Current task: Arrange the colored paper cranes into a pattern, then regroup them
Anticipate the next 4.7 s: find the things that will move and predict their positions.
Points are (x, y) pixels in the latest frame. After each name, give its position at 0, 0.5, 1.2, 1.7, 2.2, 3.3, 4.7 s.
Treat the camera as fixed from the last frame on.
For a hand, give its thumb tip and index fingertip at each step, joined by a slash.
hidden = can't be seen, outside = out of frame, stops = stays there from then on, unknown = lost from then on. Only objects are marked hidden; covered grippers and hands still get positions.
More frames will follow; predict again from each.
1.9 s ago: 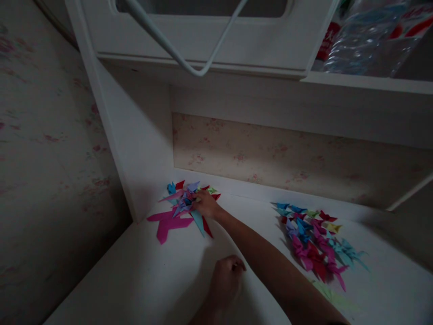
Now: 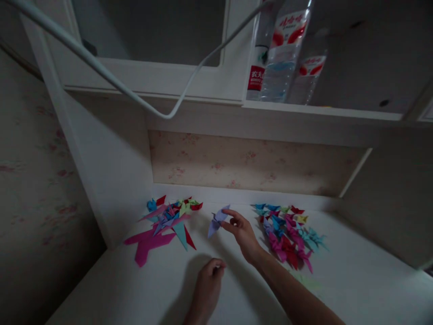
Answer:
lavender paper crane: (218, 220) (241, 263) (244, 278) (245, 273) (245, 277) (244, 285) (279, 248)
left hand: (221, 268)/(227, 267) (230, 262)/(230, 273) (235, 278)/(232, 274) (234, 274)/(234, 266) (244, 290)/(241, 290) (236, 294)/(236, 301) (231, 271)/(237, 289)
right hand: (223, 222)/(223, 211) (254, 275)/(255, 277) (249, 285)/(247, 284) (252, 276)/(247, 273) (250, 275)/(243, 274) (258, 271)/(252, 259) (284, 255)/(277, 251)

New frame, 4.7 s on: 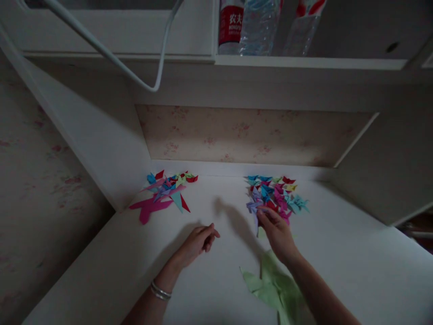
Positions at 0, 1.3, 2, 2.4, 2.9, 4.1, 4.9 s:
lavender paper crane: (256, 207) (295, 223) stops
light blue folded paper triangle: (177, 200) (177, 200) (177, 200) (181, 198) hidden (229, 216) (225, 229)
left hand: (214, 224)/(219, 237) (210, 221)/(213, 231) (177, 211)/(178, 209) (178, 206)/(179, 202) unknown
right hand: (259, 212)/(256, 210) (316, 236)/(313, 227) (309, 269)/(303, 259) (309, 268)/(303, 259) (310, 268)/(303, 259) (236, 230)/(231, 218) (238, 229)/(234, 233)

